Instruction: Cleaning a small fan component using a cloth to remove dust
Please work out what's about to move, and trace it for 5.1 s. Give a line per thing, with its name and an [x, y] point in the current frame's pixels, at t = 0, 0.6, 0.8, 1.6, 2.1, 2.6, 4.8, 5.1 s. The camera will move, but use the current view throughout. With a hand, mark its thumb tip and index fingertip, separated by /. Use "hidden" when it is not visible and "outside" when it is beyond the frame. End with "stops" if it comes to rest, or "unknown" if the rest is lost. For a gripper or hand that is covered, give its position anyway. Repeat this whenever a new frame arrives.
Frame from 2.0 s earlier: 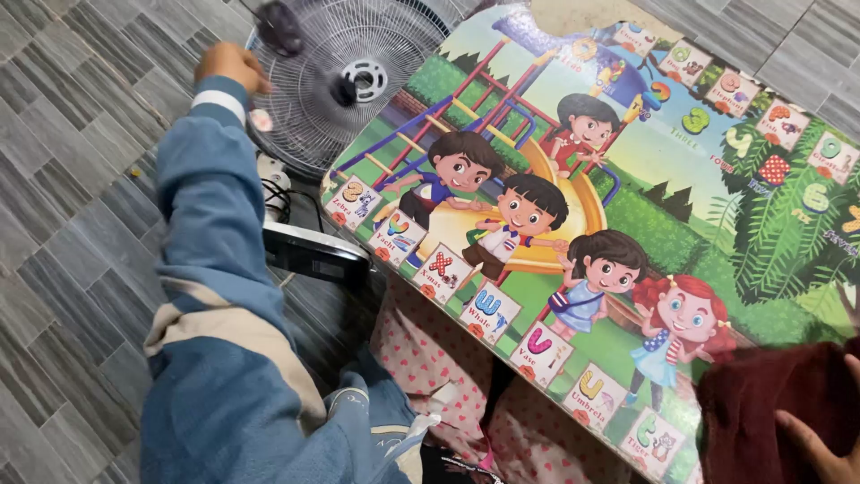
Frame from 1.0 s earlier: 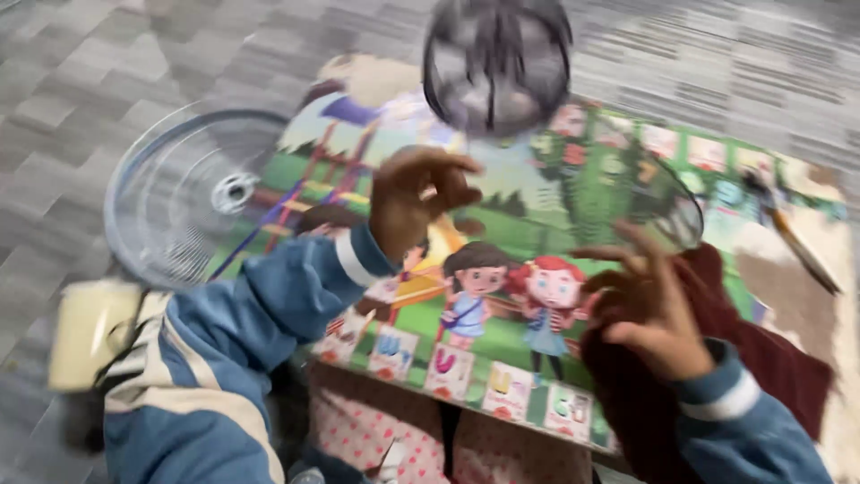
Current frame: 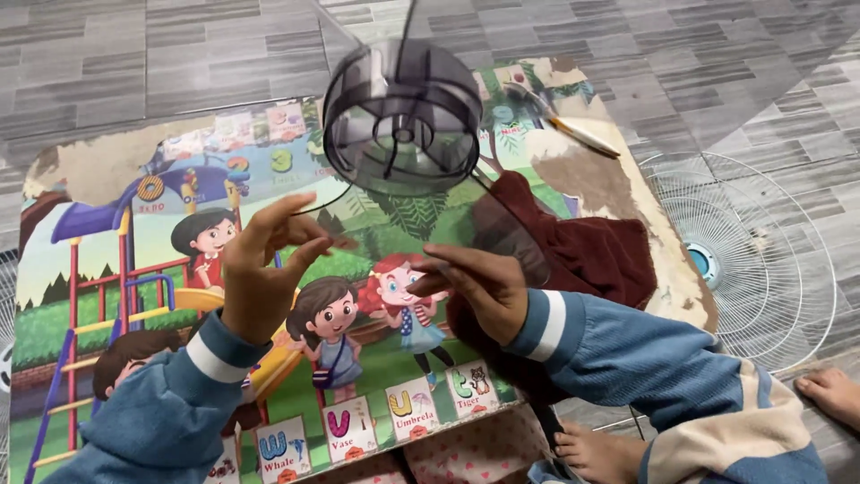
clear plastic fan blade with dark hub: [402, 118] [275, 219] [278, 292] [305, 338] [321, 251] [313, 239] hidden [222, 376]
maroon cloth: [564, 269] [564, 269] [564, 269] [564, 269] [556, 291] [552, 299] [463, 272] [463, 272]
left hand: [324, 239]/[308, 192] [301, 312]/[296, 294] [281, 322]/[321, 325] [315, 418]/[324, 400] [315, 459]/[303, 427] [325, 428]/[311, 396] unknown
right hand: [453, 266]/[426, 249] [425, 294]/[397, 282] [429, 308]/[417, 311] [506, 402]/[445, 331] [529, 319]/[509, 288] [570, 291]/[555, 281] unknown

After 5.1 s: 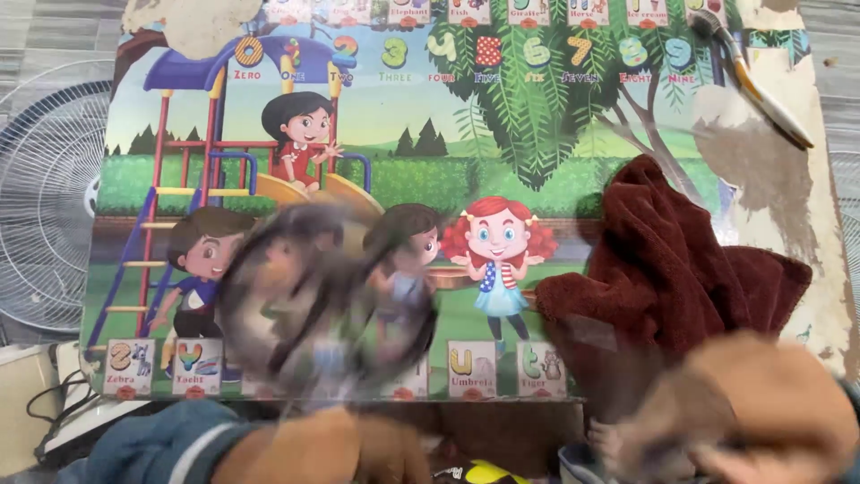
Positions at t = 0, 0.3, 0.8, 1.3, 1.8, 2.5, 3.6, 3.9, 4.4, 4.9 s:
clear plastic fan blade with dark hub: [327, 302] [417, 176] [407, 190] [406, 189] [405, 189] [412, 189] [409, 188] [409, 188] [413, 188] [417, 184]
maroon cloth: [668, 282] [668, 282] [667, 297] [711, 259] [601, 221] [584, 182] [609, 186] [599, 181] [600, 194] [565, 187]
left hand: outside [358, 401]/[354, 366] [348, 379]/[349, 353] [350, 300]/[338, 255] [423, 228]/[436, 183] [425, 229]/[439, 189] [427, 226]/[436, 191] [425, 230]/[438, 192] [425, 230]/[440, 194] [432, 225]/[395, 194]
right hand: [686, 453]/[649, 441] [595, 383]/[565, 363] [606, 326]/[584, 255] [762, 184]/[745, 168] [477, 174]/[440, 161] [498, 83]/[488, 51] [514, 112]/[497, 76] [510, 98]/[480, 62] [481, 164]/[459, 127] [457, 153]/[413, 132]

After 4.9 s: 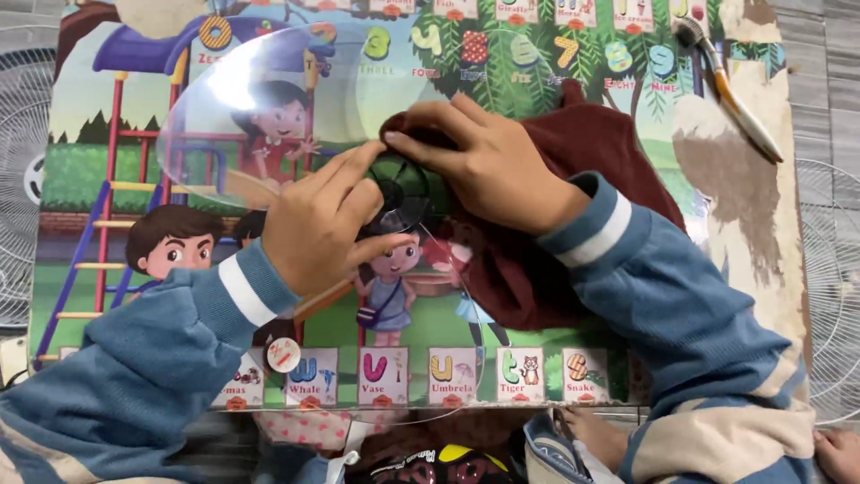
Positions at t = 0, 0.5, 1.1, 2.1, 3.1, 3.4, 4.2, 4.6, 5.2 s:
maroon cloth: [558, 208] [559, 215] [619, 247] [573, 213] [597, 224] [619, 233] [617, 272] [597, 251] [588, 254]
right hand: [435, 157]/[387, 135] [437, 176]/[398, 142] [497, 191]/[473, 148] [441, 159]/[417, 124] [517, 158]/[496, 136] [542, 159]/[530, 150] [500, 226]/[493, 199] [468, 206]/[470, 190] [460, 203]/[465, 194]

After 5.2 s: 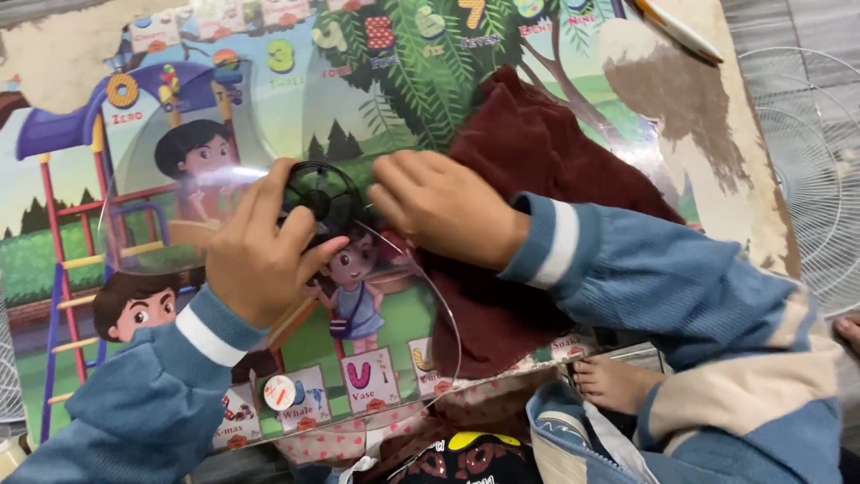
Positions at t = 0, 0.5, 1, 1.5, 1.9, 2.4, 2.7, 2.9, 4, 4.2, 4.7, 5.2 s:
clear plastic fan blade with dark hub: [320, 202] [322, 204] [349, 233] [343, 231] [346, 237] [347, 236] [345, 240] stops
maroon cloth: [531, 222] [601, 241] [504, 145] [592, 197] [677, 274] [532, 165] [531, 162] [508, 146] [526, 167] [527, 115] [505, 144] [511, 140]
left hand: [345, 235]/[303, 223] [347, 236]/[301, 227] [368, 269]/[328, 248] [370, 266]/[331, 236] [369, 270]/[335, 241] [370, 269]/[331, 244] [364, 275]/[329, 249] stops
right hand: [393, 199]/[393, 190] [512, 177]/[511, 168] [411, 11]/[414, 12] [525, 125]/[536, 125] [668, 210]/[661, 178] [461, 238]/[400, 188] [424, 223]/[387, 179] [421, 165]/[391, 141] [413, 164]/[386, 120] [415, 108]/[389, 65] [391, 170]/[346, 135] [396, 192]/[348, 144]

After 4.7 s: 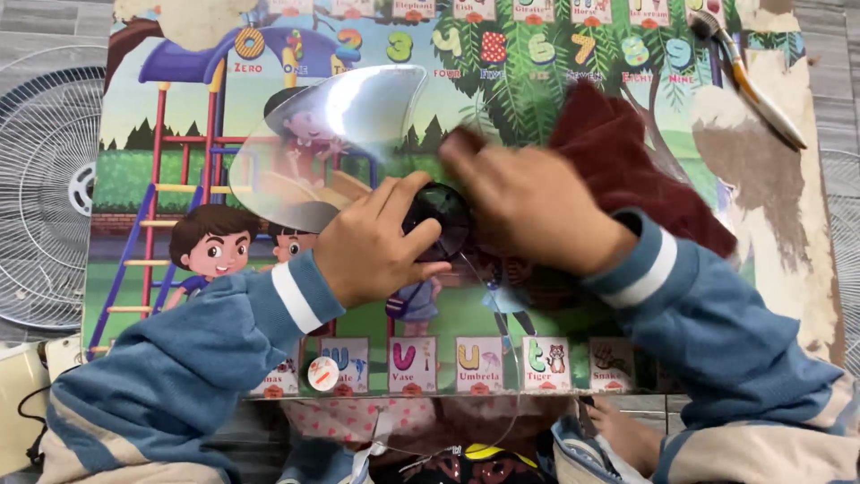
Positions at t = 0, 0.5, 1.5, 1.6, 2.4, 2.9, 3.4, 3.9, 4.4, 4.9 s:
maroon cloth: [611, 168] [620, 165] [651, 139] [653, 137] [642, 132] [595, 168] [614, 169] [607, 173] [625, 165] [652, 179]
right hand: [492, 169]/[465, 128] [492, 190]/[466, 136] [544, 116]/[538, 57] [544, 117]/[537, 56] [545, 118]/[536, 60] [478, 211]/[437, 156] [473, 197]/[444, 158] [489, 207]/[450, 155] [528, 175]/[492, 127] [531, 163]/[530, 119]

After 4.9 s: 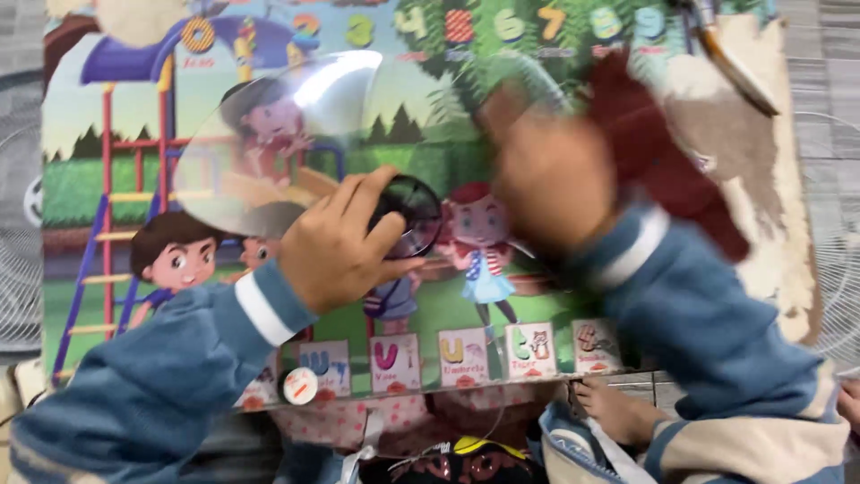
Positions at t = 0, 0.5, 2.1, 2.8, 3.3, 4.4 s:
clear plastic fan blade with dark hub: [404, 215] [402, 205] [397, 186] [396, 186] [398, 196] [394, 200]
maroon cloth: [638, 155] [635, 164] [615, 86] [684, 252] [606, 91] [661, 259]
left hand: [423, 252]/[392, 218] [426, 234]/[384, 210] [421, 222]/[378, 203] [416, 220]/[378, 196] [418, 232]/[380, 205] [416, 236]/[384, 198]
right hand: [511, 145]/[507, 97] [514, 184]/[490, 142] [436, 59]/[418, 34] [577, 217]/[602, 217] [442, 67]/[423, 60] [492, 260]/[586, 185]

